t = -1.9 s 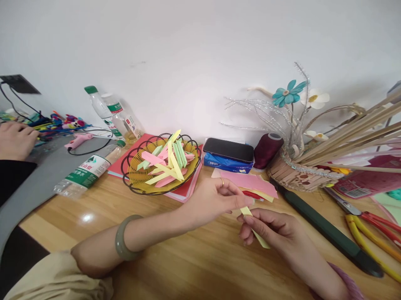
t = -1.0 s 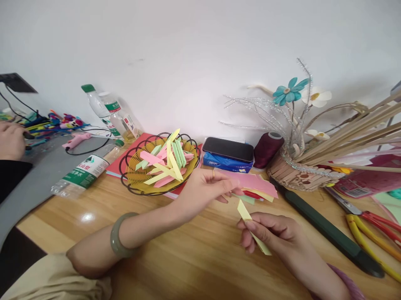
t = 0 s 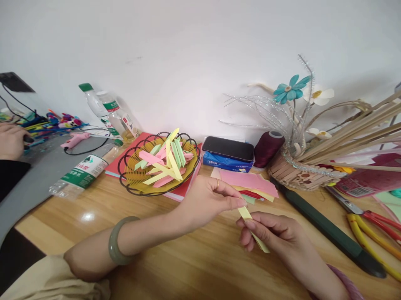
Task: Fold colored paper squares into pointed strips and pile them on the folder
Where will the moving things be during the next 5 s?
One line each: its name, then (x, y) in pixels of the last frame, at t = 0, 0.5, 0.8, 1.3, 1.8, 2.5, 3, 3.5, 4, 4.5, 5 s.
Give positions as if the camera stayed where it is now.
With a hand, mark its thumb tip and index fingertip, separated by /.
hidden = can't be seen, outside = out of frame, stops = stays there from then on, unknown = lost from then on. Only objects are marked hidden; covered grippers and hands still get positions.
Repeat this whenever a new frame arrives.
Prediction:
folded yellow paper strip: (252, 226) (253, 225) (241, 202) (239, 196) (242, 196) (169, 151) stops
pink paper sheet: (247, 181) (247, 181) (247, 181) (247, 181) (247, 181) (238, 180) (237, 204) (240, 221) (243, 217) (240, 213) (240, 212)
left hand: (248, 203)/(245, 204) (259, 212)/(242, 211) (244, 185)/(232, 189) (256, 207)/(243, 201) (211, 150)/(210, 153) (164, 153)/(166, 138) (228, 214)/(233, 209) (220, 225)/(221, 230) (218, 212)/(220, 217) (215, 212)/(217, 215) (214, 209)/(216, 215)
right hand: (243, 222)/(240, 239) (245, 220)/(239, 234) (250, 212)/(247, 233) (247, 212)/(251, 235) (249, 213)/(249, 233) (253, 192)/(246, 177) (264, 232)/(244, 217) (263, 238)/(255, 239) (262, 225)/(263, 221) (261, 227)/(265, 228) (261, 228)/(265, 229)

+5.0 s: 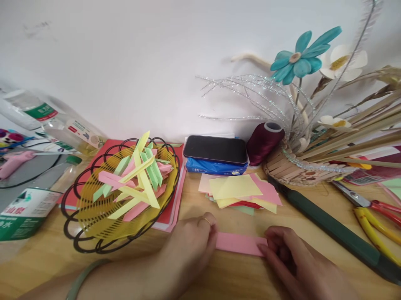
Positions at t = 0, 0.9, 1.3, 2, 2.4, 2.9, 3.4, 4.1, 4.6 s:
pink paper sheet: (239, 244) (239, 244) (240, 244) (241, 246) (240, 245) (242, 249) (241, 249) (240, 251) (242, 253)
left hand: (206, 231)/(210, 236) (199, 237)/(211, 235) (203, 233)/(211, 234) (205, 238)/(218, 237) (211, 240)/(235, 231) (200, 243)/(229, 233) (197, 241)/(229, 231) (243, 289)/(241, 263) (191, 263)/(209, 245)
right hand: (265, 247)/(268, 244) (264, 245)/(268, 244) (265, 244)/(269, 243) (277, 257)/(262, 249) (294, 285)/(258, 256) (289, 292)/(258, 252) outside/(248, 262) outside/(268, 266) outside/(269, 265)

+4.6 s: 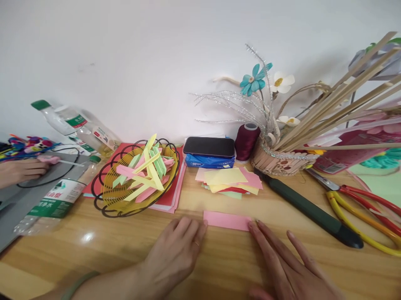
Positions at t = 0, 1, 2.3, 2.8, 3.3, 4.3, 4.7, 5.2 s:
pink paper sheet: (227, 221) (233, 233) (224, 207) (222, 203) (226, 204) stops
left hand: (190, 238)/(205, 223) (217, 219)/(220, 222) (197, 232)/(209, 222) (204, 221)/(211, 217) (206, 219)/(214, 217) (206, 225)/(212, 220) (211, 225)/(214, 221) (210, 228)/(214, 220)
right hand: (251, 278)/(250, 231) (254, 243)/(245, 218) (226, 223)/(220, 223) (220, 218)/(220, 218) (222, 225)/(220, 221) (223, 216)/(229, 226) stops

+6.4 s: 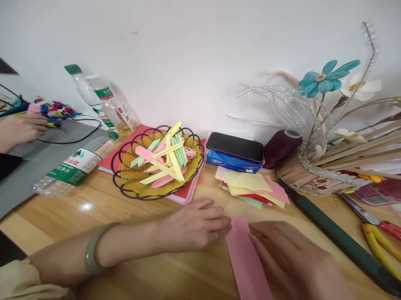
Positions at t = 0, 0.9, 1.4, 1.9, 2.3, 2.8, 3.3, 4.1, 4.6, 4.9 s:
pink paper sheet: (247, 258) (251, 257) (246, 257) (244, 258) (245, 257) (245, 257) (241, 257) (242, 228) (243, 224) (241, 221)
left hand: (224, 233)/(231, 228) (228, 229)/(235, 226) (225, 229)/(233, 224) (223, 233)/(236, 226) (226, 234)/(240, 229) (230, 233)/(233, 228) (227, 237)/(238, 228) (229, 233)/(235, 231) (222, 238)/(221, 238) (221, 241)/(222, 237)
right hand: (257, 241)/(247, 232) (246, 220)/(249, 227) (256, 239)/(242, 233) (257, 242)/(242, 234) (255, 243)/(242, 237) (249, 228)/(232, 208) (255, 245)/(238, 228) (266, 257)/(243, 241) (250, 255)/(234, 249) (243, 243)/(239, 247)

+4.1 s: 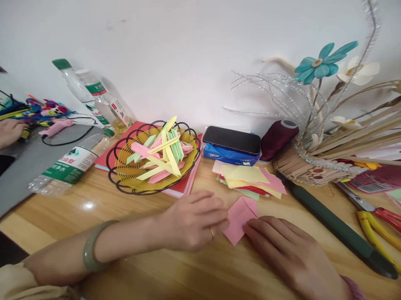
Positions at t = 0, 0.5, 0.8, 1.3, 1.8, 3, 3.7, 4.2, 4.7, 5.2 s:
pink paper sheet: (239, 219) (241, 215) (239, 212) (238, 210) (238, 210) (238, 210) (238, 210) (239, 221) (241, 243) (239, 249)
left hand: (226, 224)/(232, 221) (220, 229)/(219, 229) (219, 232)/(220, 229) (219, 236)/(220, 231) (220, 240)/(229, 227) (219, 236)/(228, 226) (219, 240)/(226, 229) (216, 221)/(221, 213) (227, 218)/(224, 216) (229, 231)/(229, 226)
right hand: (263, 245)/(241, 231) (247, 244)/(231, 239) (240, 233)/(236, 237) (241, 224)/(244, 235) (240, 224)/(245, 235) (241, 224)/(244, 234) (246, 225)/(244, 233) (254, 268)/(226, 249) (243, 221)/(242, 223) (247, 221)/(245, 210)

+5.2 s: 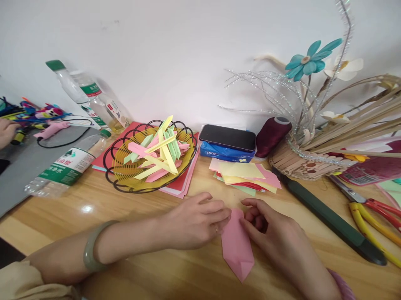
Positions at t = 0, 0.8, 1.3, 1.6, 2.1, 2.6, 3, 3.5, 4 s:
pink paper sheet: (237, 243) (237, 245) (236, 245) (237, 246) (237, 245) (236, 244) (223, 231) (223, 223) (225, 206)
left hand: (226, 226)/(227, 222) (224, 229)/(235, 217) (222, 228)/(234, 220) (225, 229)/(235, 223) (225, 226)/(232, 224) (221, 229)/(232, 225) (220, 223)/(234, 220) (217, 243)/(210, 232) (210, 214)/(215, 210)
right hand: (244, 216)/(242, 206) (250, 232)/(235, 225) (247, 231)/(234, 223) (245, 227)/(235, 223) (250, 220)/(231, 213) (260, 230)/(240, 227) (256, 235)/(242, 233) (244, 237)/(232, 209) (251, 224)/(239, 212)

